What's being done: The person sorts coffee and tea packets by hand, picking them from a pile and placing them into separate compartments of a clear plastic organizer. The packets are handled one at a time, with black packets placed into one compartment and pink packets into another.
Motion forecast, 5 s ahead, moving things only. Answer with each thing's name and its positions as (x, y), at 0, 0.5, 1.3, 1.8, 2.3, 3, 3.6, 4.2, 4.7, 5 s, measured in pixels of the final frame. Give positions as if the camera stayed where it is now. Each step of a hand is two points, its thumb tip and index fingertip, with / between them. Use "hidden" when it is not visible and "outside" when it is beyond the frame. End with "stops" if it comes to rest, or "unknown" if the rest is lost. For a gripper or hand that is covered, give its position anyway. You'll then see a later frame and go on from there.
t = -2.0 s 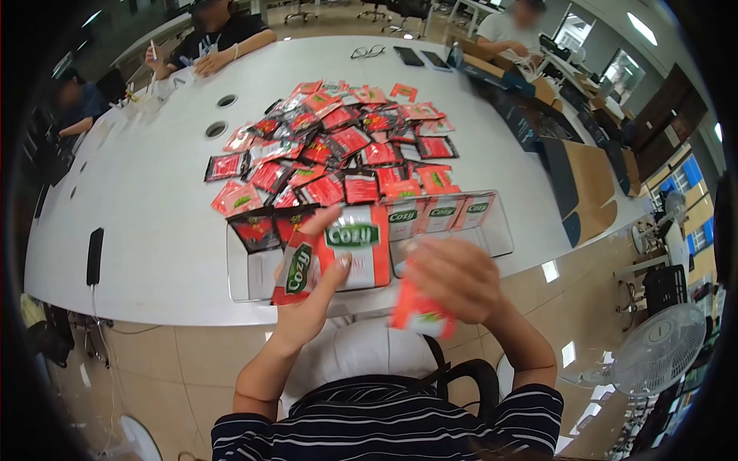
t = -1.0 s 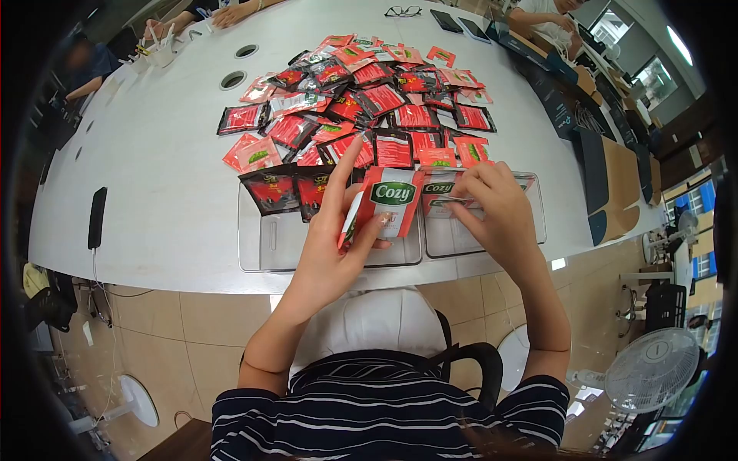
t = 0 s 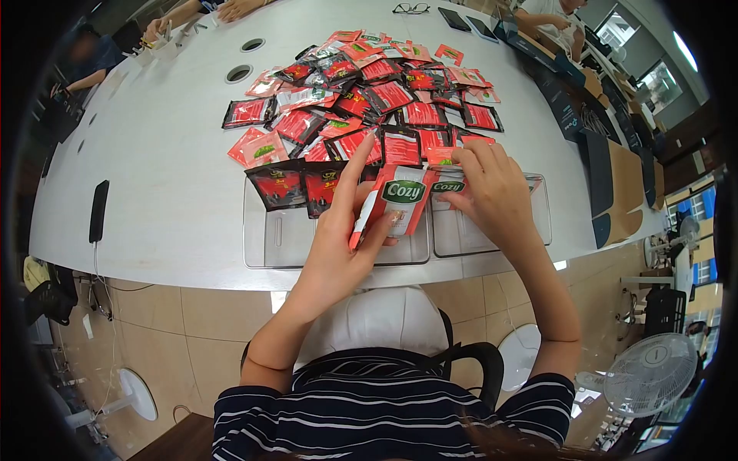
pink Cozy tea packet: (401, 202) (408, 208) (487, 192) stops
pink Cozy tea packet: (363, 220) (365, 224) (395, 243) (394, 224) (391, 239) (519, 197) stops
left hand: (391, 221)/(370, 139) (396, 227)/(380, 145) (385, 244)/(416, 227) (400, 236)/(416, 218) (404, 249)/(414, 223) (414, 253)/(426, 220) (419, 254)/(428, 220) (382, 202)/(391, 181) (345, 88)/(358, 62) (358, 62)/(379, 44)
right hand: (451, 203)/(457, 158) (440, 205)/(457, 172) (500, 208)/(507, 194) (497, 202)/(513, 177) (434, 247)/(431, 227) (526, 205)/(536, 177) (521, 205)/(534, 165) (583, 219)/(560, 208) stops

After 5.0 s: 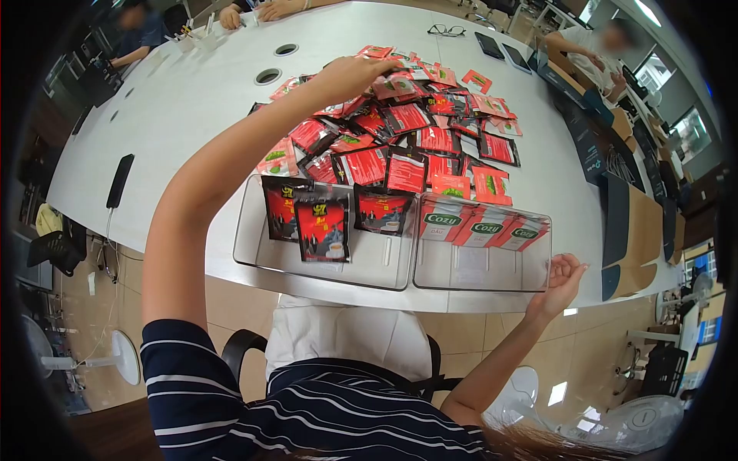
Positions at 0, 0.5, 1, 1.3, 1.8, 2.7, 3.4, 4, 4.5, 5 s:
black coffee packet: (323, 225) (323, 225) (323, 225) (323, 225) (323, 225) (323, 225) (303, 244) (312, 244) (301, 223) (360, 241)
black coffee packet: hidden hidden (400, 69) (289, 95) (339, 317) (329, 245) hidden hidden (319, 269) (319, 269)
black coffee packet: hidden hidden hidden hidden (320, 274) (215, 210) stops
left hand: (376, 80)/(398, 64) (403, 128)/(422, 105) (379, 70)/(380, 68) (263, 106)/(281, 96) (299, 298)/(307, 282) (189, 208)/(197, 197) stops
right hand: (586, 266)/(565, 256) (573, 259)/(560, 255) (571, 258)/(559, 256) (588, 292)/(578, 279) (349, 308)/(370, 282) (359, 259)/(322, 181) (326, 271)/(306, 224) (329, 263)/(312, 214) (320, 227)/(297, 205) (380, 257)/(354, 217)

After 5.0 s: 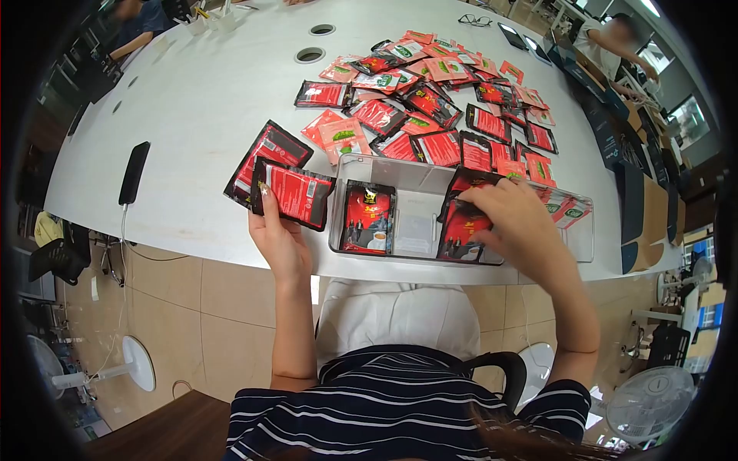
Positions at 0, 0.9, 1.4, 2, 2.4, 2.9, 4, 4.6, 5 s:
black coffee packet: (367, 218) (367, 218) (367, 218) (363, 221) (368, 222) (376, 230) (464, 200) (462, 205) (456, 215)
black coffee packet: (464, 221) (456, 203) (456, 196) (477, 192) (477, 192) (477, 192) hidden hidden hidden
black coffee packet: (294, 194) (294, 192) (293, 192) (294, 193) (294, 194) (293, 194) (293, 194) (289, 194) (280, 202)
black coffee packet: (268, 158) (268, 158) (269, 157) (270, 157) (271, 156) (269, 158) (269, 157) (264, 159) (252, 172)
left hand: (262, 190)/(270, 177) (261, 190)/(270, 177) (261, 189)/(271, 177) (263, 190)/(270, 177) (262, 189)/(270, 178) (261, 188)/(271, 179) (260, 188)/(271, 177) (254, 190)/(267, 178) (243, 200)/(253, 183)
right hand: (482, 235)/(466, 198) (474, 215)/(428, 149) (474, 207)/(435, 148) (367, 242)/(370, 189) (385, 246)/(370, 190) (399, 240)/(367, 198) (480, 220)/(472, 177) (470, 229)/(462, 149) (447, 234)/(443, 176)

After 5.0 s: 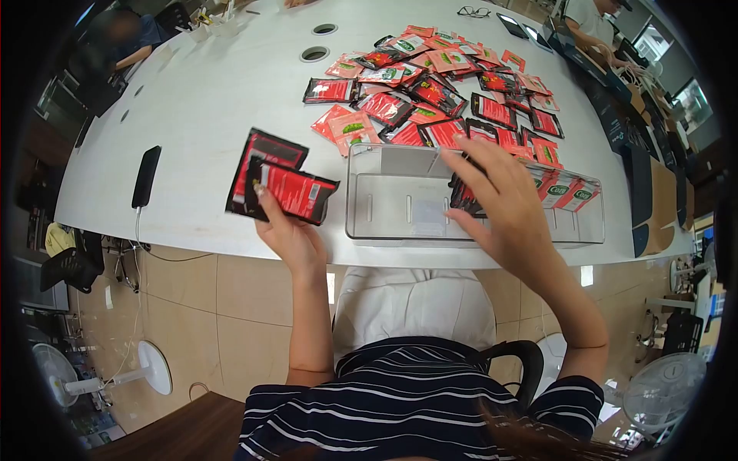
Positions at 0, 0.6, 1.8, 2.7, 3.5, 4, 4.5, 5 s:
black coffee packet: (466, 194) (504, 191) (504, 191) (504, 191) hidden hidden hidden hidden
black coffee packet: (294, 192) (440, 235) (536, 223) (526, 212) (494, 204) hidden hidden hidden
black coffee packet: (265, 165) (362, 230) (391, 220) (396, 228) (407, 229) (486, 191) (483, 207) (476, 210)
left hand: (257, 192)/(267, 175) (341, 262)/(347, 220) (409, 239)/(350, 182) (408, 248)/(377, 217) (430, 239)/(398, 193) (515, 195)/(515, 158) (506, 228)/(506, 206) (534, 231)/(541, 214)
right hand: (459, 215)/(450, 157) (439, 251)/(453, 223) (521, 248)/(532, 240) (535, 210)/(547, 168) (503, 199)/(488, 164) (606, 212)/(609, 200) (630, 219)/(609, 193) (627, 219)/(604, 194)

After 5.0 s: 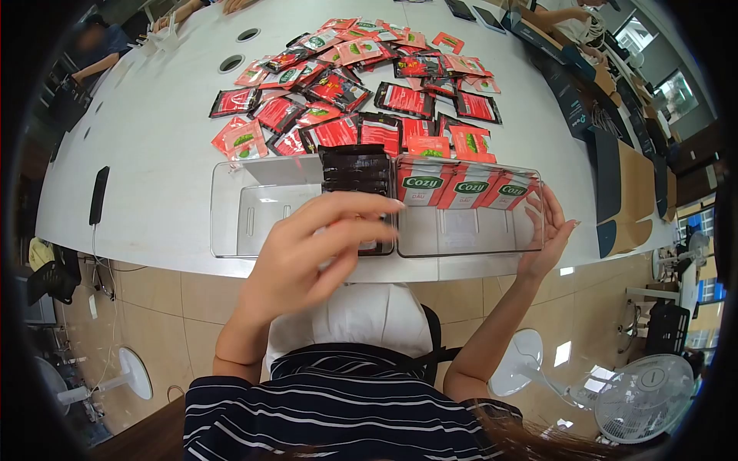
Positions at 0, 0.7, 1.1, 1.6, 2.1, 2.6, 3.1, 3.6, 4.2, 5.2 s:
black coffee packet with red back: (235, 103) (235, 103) (235, 103) (235, 103) (235, 103) (248, 95) hidden hidden (211, 119) (211, 119)
pink Cozy tea packet: hidden hidden hidden hidden hidden hidden hidden (281, 64) (362, 41) (332, 45)
left hand: (378, 251)/(384, 230) outside (184, 212)/(182, 190) (231, 160)/(246, 118) (232, 148)/(244, 124) (237, 84)/(250, 59) (262, 81)/(260, 66) (256, 73)/(255, 71) (350, 47)/(367, 36) (346, 53)/(352, 36)
right hand: (577, 219)/(547, 188) (574, 216)/(546, 190) (573, 218)/(545, 193) (568, 216)/(545, 197) (566, 214)/(544, 198) (562, 212)/(543, 199) stops

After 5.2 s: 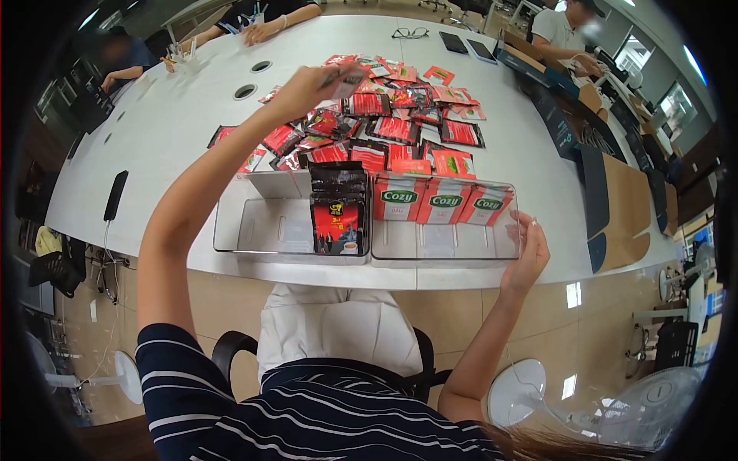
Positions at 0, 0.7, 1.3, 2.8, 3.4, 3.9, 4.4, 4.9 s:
pink Cozy tea packet: (344, 81) (380, 258) (396, 199) stops
pink Cozy tea packet: (334, 80) (324, 255) (316, 246) (464, 205) (439, 207) (429, 200) stops
pink Cozy tea packet: (327, 80) (305, 261) (286, 275) (275, 227) (289, 223) (360, 251) (495, 214) (488, 214)
left hand: (338, 86)/(344, 71) (338, 268)/(361, 232) (306, 259)/(298, 231) (287, 230)/(292, 206) (291, 230)/(291, 208) (342, 257)/(342, 213) (358, 250)/(364, 218) (355, 247)/(363, 222)
right hand: (535, 223)/(519, 215) (389, 259)/(404, 232) (400, 214)/(405, 201) (487, 208)/(494, 198) (456, 211)/(463, 194) (404, 252)/(409, 211) (500, 226)/(508, 208) (505, 229)/(507, 199)

